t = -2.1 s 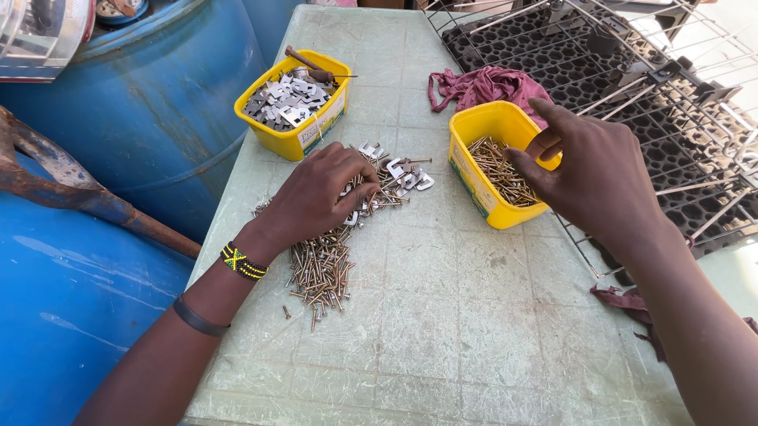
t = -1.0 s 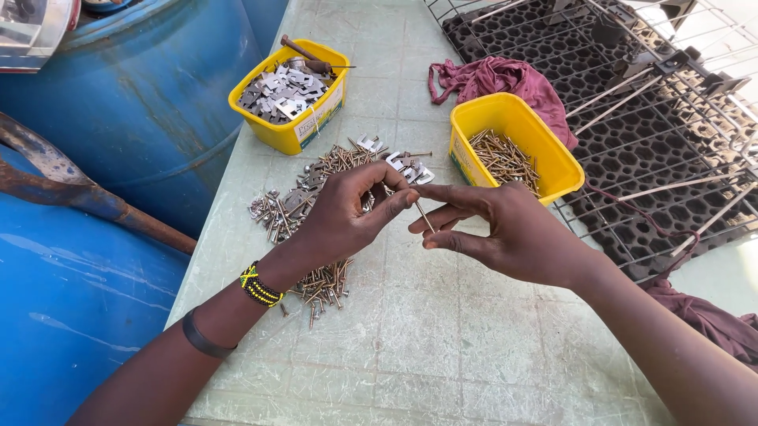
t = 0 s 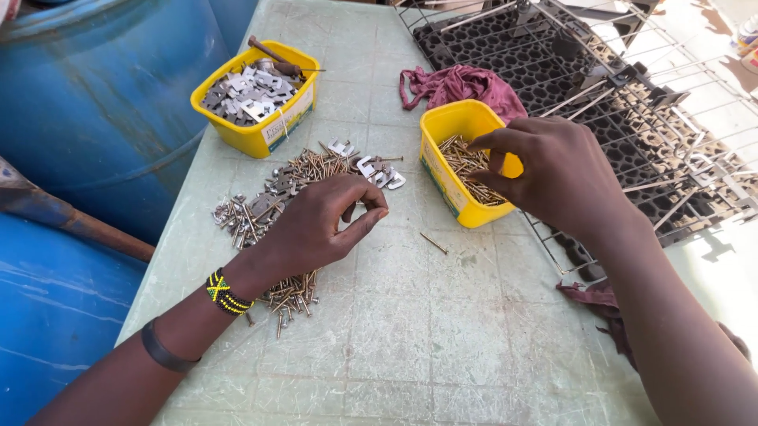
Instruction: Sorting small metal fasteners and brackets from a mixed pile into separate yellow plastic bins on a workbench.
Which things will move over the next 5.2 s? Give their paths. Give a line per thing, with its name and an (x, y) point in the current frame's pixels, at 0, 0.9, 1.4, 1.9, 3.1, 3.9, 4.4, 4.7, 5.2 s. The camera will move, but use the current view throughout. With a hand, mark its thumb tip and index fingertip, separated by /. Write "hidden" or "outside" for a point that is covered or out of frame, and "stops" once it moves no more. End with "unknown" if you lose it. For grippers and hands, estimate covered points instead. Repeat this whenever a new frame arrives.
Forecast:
long brass screw: (434, 243) (381, 227) (377, 223) hidden hidden hidden hidden hidden hidden
small metal screw: hidden hidden hidden hidden hidden (397, 249) (424, 204) (494, 135) hidden
left hand: (383, 212)/(380, 210) (385, 237)/(392, 200) (377, 211)/(365, 212) (369, 199)/(349, 227) (333, 309)/(323, 294) (403, 239)/(384, 235) (365, 213)/(362, 209) (326, 229)/(322, 225) (324, 277)/(321, 273)
right hand: (470, 180)/(470, 151) (392, 239)/(392, 214) (387, 232)/(389, 224) (408, 215)/(405, 205) (378, 259)/(372, 253) (388, 248)/(395, 228) (422, 207)/(428, 204) (487, 133)/(499, 129) (490, 144)/(481, 141)

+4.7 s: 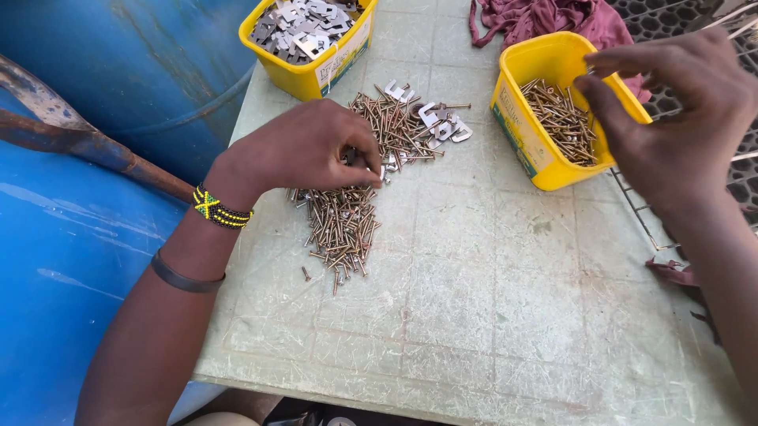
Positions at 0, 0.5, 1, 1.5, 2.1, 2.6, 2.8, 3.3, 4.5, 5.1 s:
long brass screw: hidden hidden hidden (385, 235) (452, 148) (473, 163) (479, 157) (580, 75) hidden hidden
brass screw: hidden hidden hidden hidden (410, 229) (410, 229) (410, 229) (410, 233) (455, 198) hidden
left hand: (380, 180)/(375, 176) (374, 231)/(371, 226) (372, 236)/(377, 226) (379, 236)/(379, 230) (436, 153)/(433, 152) (468, 173)/(464, 166) (458, 184)/(456, 169) (405, 235)/(404, 231) (455, 190)/(437, 162) (383, 259)/(386, 240)
right hand: (581, 69)/(599, 65) (584, 83)/(574, 79) (541, 116)/(526, 117) (519, 142)/(506, 141) (477, 183)/(488, 140) (456, 189)/(477, 131) (468, 177)/(483, 116) (560, 106)/(582, 34) (450, 222)/(453, 185) (607, 126)/(605, 80)

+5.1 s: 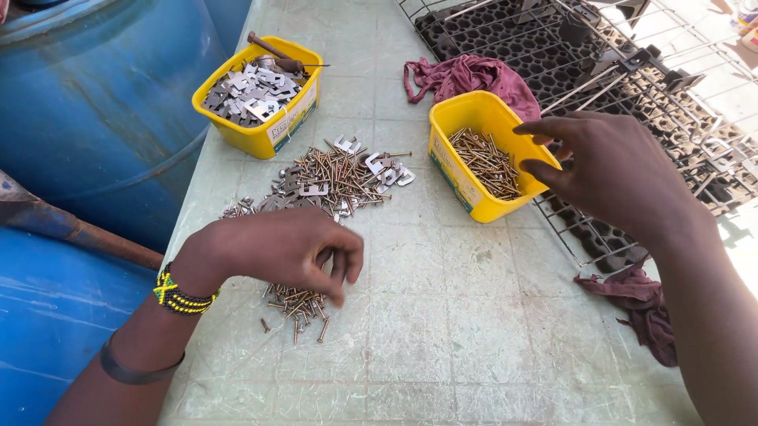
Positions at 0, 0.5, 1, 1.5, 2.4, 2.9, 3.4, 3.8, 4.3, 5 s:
brass screw: (323, 329) (318, 328) (361, 312) hidden hidden (365, 308) hidden hidden hidden hidden
brass screw: hidden hidden hidden hidden hidden hidden hidden (389, 219) (424, 202) hidden
left hand: (340, 301)/(343, 283) (317, 318)/(325, 313) (363, 282)/(359, 278) (383, 234)/(384, 222) (383, 238)/(379, 234) (378, 237)/(375, 233) (380, 222)/(380, 214) (390, 202)/(391, 171) (387, 230)/(389, 192) (370, 233)/(360, 234)
right hand: (521, 166)/(513, 130) (488, 197)/(481, 174) (470, 186)/(458, 174) (368, 317)/(367, 305) (377, 309)/(361, 297) (378, 303)/(357, 297) (500, 156)/(493, 139) (407, 233)/(402, 197) (426, 218)/(436, 176) (484, 172)/(483, 151)

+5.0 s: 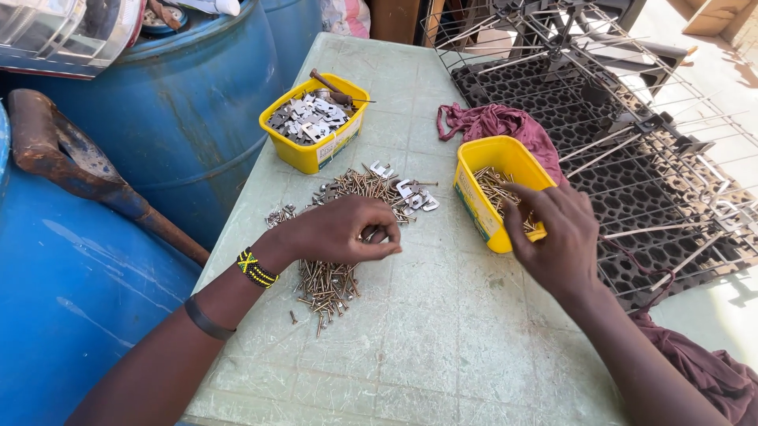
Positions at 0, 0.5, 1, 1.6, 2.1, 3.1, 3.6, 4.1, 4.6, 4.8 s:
brass screw: hidden (430, 245) (482, 213) hidden hidden hidden hidden hidden hidden hidden
flat metal bracket: hidden hidden hidden hidden hidden hidden (417, 257) (349, 174) (295, 108) (292, 106)
small metal screw: hidden hidden hidden hidden hidden hidden (433, 247) (408, 210) (387, 221) (386, 222)
left hand: (398, 248)/(389, 248) (434, 234)/(435, 239) (396, 262)/(389, 254) (383, 296)/(378, 288) (432, 238)/(431, 238) (375, 234)/(370, 227) (429, 243)/(429, 229) (402, 210)/(408, 198) (297, 125)/(298, 119) (294, 125)/(298, 108)
right hand: (505, 208)/(506, 189) (425, 260)/(437, 222) (484, 223)/(492, 189) (509, 203)/(517, 166) (432, 268)/(430, 226) (501, 211)/(504, 195) (430, 256)/(433, 236) (415, 198)/(403, 185) (396, 218)/(384, 213) (396, 218)/(384, 216)

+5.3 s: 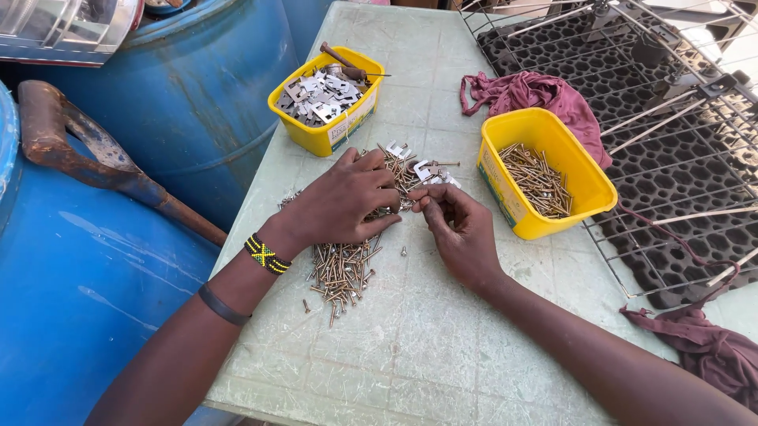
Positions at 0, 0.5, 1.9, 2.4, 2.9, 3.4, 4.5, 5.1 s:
left hand: (395, 217)/(393, 208) (406, 259)/(407, 250) (405, 215)/(404, 212) (423, 205)/(413, 192) (361, 186)/(358, 181) (353, 166)/(368, 161) (357, 192)/(350, 193) outside
right hand: (424, 196)/(411, 193) (435, 195)/(422, 195) (558, 120)/(543, 108) (432, 204)/(422, 198) (549, 123)/(557, 95) (447, 307)/(433, 305) (461, 304)/(447, 301) (464, 297)/(451, 295)

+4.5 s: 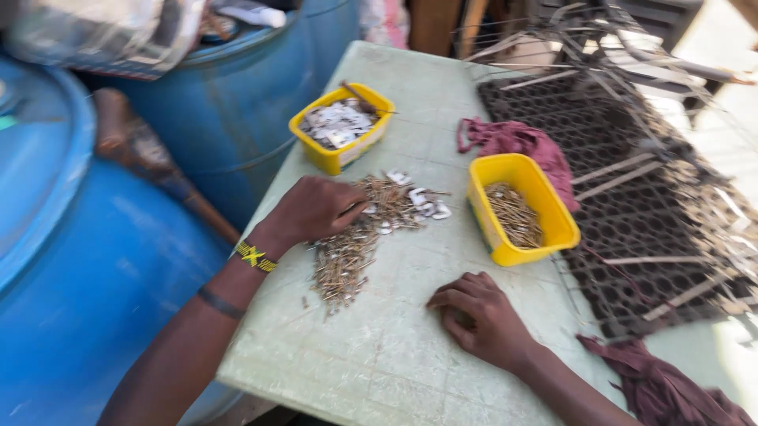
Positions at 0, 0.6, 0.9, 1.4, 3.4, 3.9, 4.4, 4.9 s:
left hand: (360, 207)/(354, 207) outside outside outside unknown
right hand: (439, 312)/(427, 308) (443, 307)/(432, 305) (443, 305)/(429, 305) (446, 304)/(430, 307) (408, 232)/(396, 208) (420, 224)/(410, 215) (424, 217)/(419, 209) (420, 220)/(419, 205)

